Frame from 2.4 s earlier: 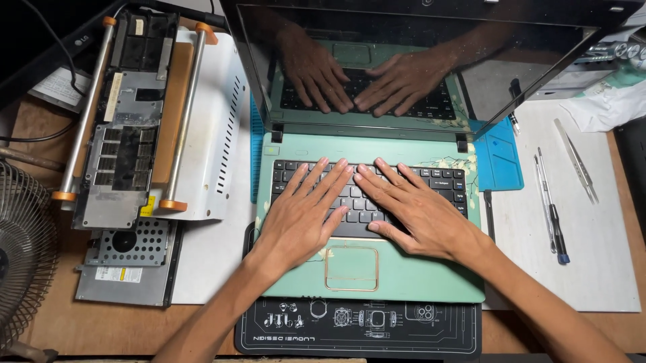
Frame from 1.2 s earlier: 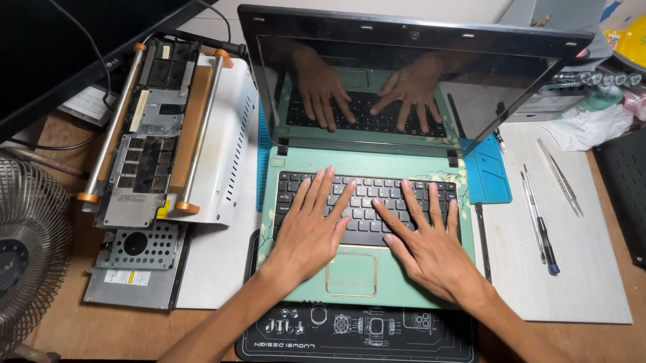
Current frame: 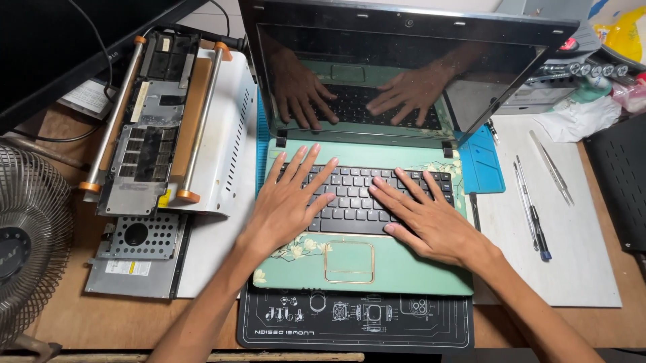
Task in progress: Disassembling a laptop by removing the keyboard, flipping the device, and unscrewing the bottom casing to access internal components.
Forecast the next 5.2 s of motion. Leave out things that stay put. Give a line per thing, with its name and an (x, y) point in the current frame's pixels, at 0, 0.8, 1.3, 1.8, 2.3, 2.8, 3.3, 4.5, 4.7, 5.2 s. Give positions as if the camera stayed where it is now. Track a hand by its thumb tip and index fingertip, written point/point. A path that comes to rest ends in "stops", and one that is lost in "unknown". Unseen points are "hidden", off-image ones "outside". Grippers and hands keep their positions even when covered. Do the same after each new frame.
left hand: (334, 196)/(337, 162) (336, 210)/(347, 177) (336, 212)/(346, 179) (335, 210)/(345, 179) (337, 212)/(347, 180) (338, 211)/(350, 176) (340, 210)/(351, 176) (313, 176)/(308, 192) (295, 168)/(307, 187) (284, 163)/(297, 182)
right hand: (383, 230)/(366, 194) (426, 66)/(489, 11) (350, 74)/(326, 52) (301, 72)/(270, 42) (329, 134)/(307, 113) (461, 140)/(447, 110) (558, 67)/(542, 45) (387, 151)/(307, 153) (379, 165)/(301, 154) (329, 215)/(285, 163)

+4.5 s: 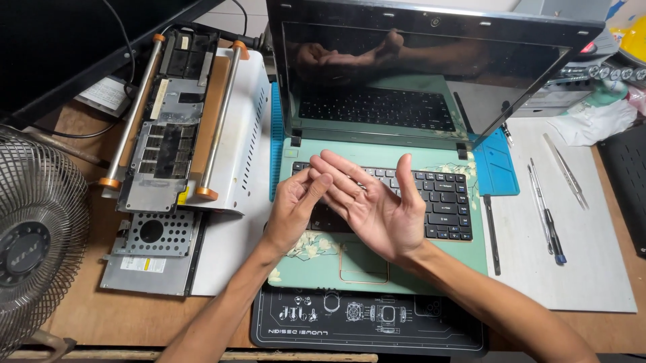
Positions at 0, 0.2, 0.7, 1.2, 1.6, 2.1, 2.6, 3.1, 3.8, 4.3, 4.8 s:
left hand: (327, 178)/(322, 194) (309, 170)/(321, 189) (298, 164)/(311, 184) (307, 169)/(319, 177) (284, 158)/(299, 190) (309, 173)/(324, 181) (294, 158)/(313, 140) (288, 171)/(296, 204) (295, 168)/(299, 204) (297, 168)/(307, 192) (283, 155)/(293, 188)
right hand: (406, 154)/(323, 155) (398, 168)/(318, 155) (350, 218)/(302, 165) (355, 218)/(314, 154) (323, 264)/(289, 188) (325, 270)/(301, 174) (329, 226)/(317, 164) (297, 262)/(287, 210) (292, 260)/(290, 209) (296, 249)/(293, 194) (332, 212)/(321, 206)

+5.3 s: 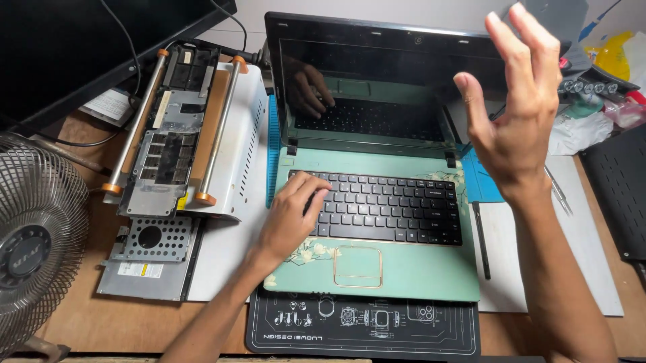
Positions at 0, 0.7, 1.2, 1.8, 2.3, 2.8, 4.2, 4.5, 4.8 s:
green Acer laptop: (373, 169) (375, 173) (374, 184) (378, 208) (383, 217) (374, 223) (388, 193) (401, 147) (399, 121)
left hand: (324, 193)/(331, 190) (341, 216)/(346, 190) (341, 219)/(345, 190) (342, 239)/(343, 204) (381, 335)/(346, 333) (351, 315)/(361, 263) (367, 230)/(349, 206) (337, 157)/(277, 107) (288, 140)/(274, 113)
right hand: (462, 69)/(491, 21) (468, 71)/(475, 38) (480, 104)/(480, 70) (483, 186)/(479, 162) (470, 259)/(446, 260) (446, 298)/(413, 292) (491, 201)/(489, 177) (475, 168)/(491, 153) (478, 151)/(500, 134)

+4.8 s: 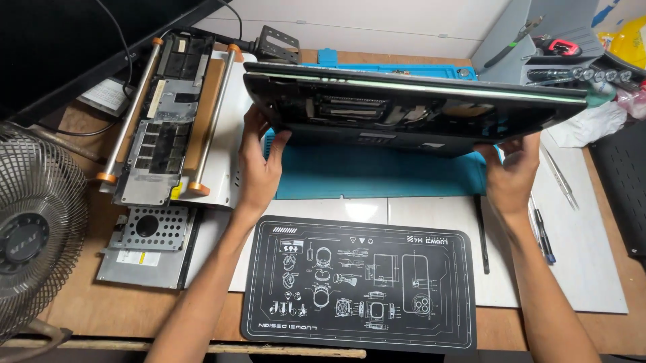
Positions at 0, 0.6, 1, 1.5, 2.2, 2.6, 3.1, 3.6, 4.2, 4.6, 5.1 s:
green Acer laptop: (399, 111) (397, 131) (382, 144) (376, 168) (373, 178) (372, 180) stops
black screwdriver with blue cap: (539, 222) (539, 222) (539, 222) (539, 222) (539, 222) (539, 222) (539, 222) (539, 222) (539, 222) (531, 212) (509, 188)
thin metal spudger: (534, 227) (534, 227) (534, 227) (534, 227) (534, 227) (534, 227) (534, 227) (534, 227) (534, 227) (524, 203) (515, 175)
left hand: (283, 130)/(268, 102) (274, 143)/(262, 122) (275, 140)/(272, 128) (287, 147)/(280, 160) (291, 155)/(280, 166) (294, 157)/(283, 168) (295, 159)/(283, 167) (292, 158)/(282, 161) (291, 157)/(282, 169) (291, 158)/(281, 168) (301, 163)/(289, 151)
right hand: (481, 142)/(504, 124) (492, 167)/(514, 161) (492, 152)/(494, 141) (468, 156)/(474, 156) (456, 159)/(463, 164) (456, 162)/(462, 167) (453, 163)/(462, 167) (471, 158)/(476, 170) (522, 193)/(534, 185) (523, 190)/(518, 192) (517, 166)/(516, 155)

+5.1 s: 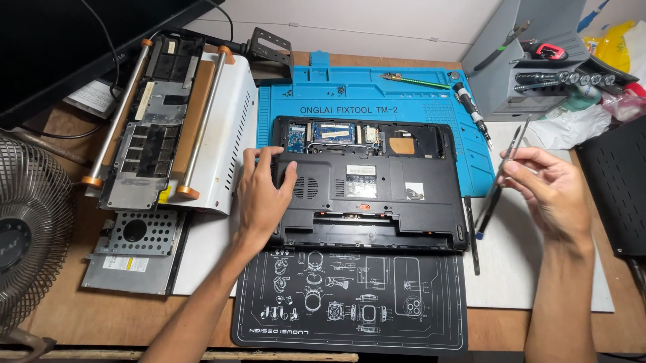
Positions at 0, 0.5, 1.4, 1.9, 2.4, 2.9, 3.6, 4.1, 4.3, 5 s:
black screwdriver with blue cap: (498, 190) (424, 202) (432, 216) (558, 170) outside outside (560, 143) (454, 104) (446, 93) (453, 78)
thin metal spudger: (501, 176) (430, 191) (420, 193) (420, 176) (507, 195) (514, 191) stops
left hand: (293, 165)/(281, 153) (406, 250)/(401, 225) (358, 218)/(372, 209) (351, 206)/(373, 209) (497, 205)/(501, 220) (491, 211)/(496, 226) (389, 130)/(382, 110) (347, 116)/(344, 108) (329, 108)/(330, 114) (320, 108)/(314, 123)
right hand: (506, 167)/(505, 157) (437, 180)/(432, 177) (443, 190)/(438, 189) (575, 143)/(577, 144) outside (643, 150)/outside (561, 139)/(564, 115) (475, 120)/(462, 113) (459, 107)/(472, 122) (444, 84)/(460, 78)

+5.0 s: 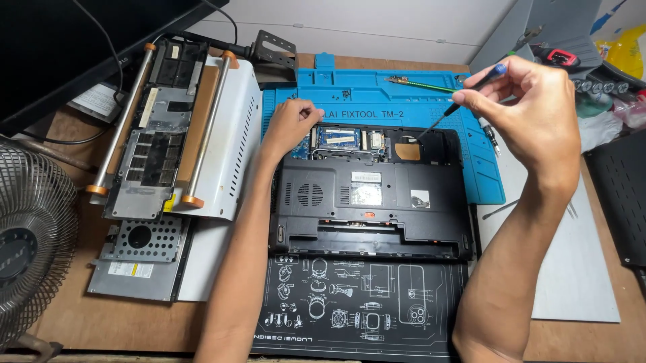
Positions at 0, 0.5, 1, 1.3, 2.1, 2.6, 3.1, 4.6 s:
black screwdriver with blue cap: (461, 101) (398, 75) (379, 82) (379, 83) (373, 84) (395, 72) (400, 85) (341, 195)
left hand: (323, 112)/(317, 127) (323, 112)/(321, 118) (323, 113)/(323, 116) (322, 112)/(323, 116) (327, 112)/(325, 112) (327, 100)/(331, 103) (308, 84)/(329, 78) (317, 92)/(337, 94)
right hand: (450, 94)/(467, 88) (407, 71)/(407, 65) (381, 81)/(380, 76) (382, 82)/(380, 77) (383, 77)/(384, 69) (414, 62)/(417, 49) (401, 80)/(411, 69) (330, 180)/(356, 177)

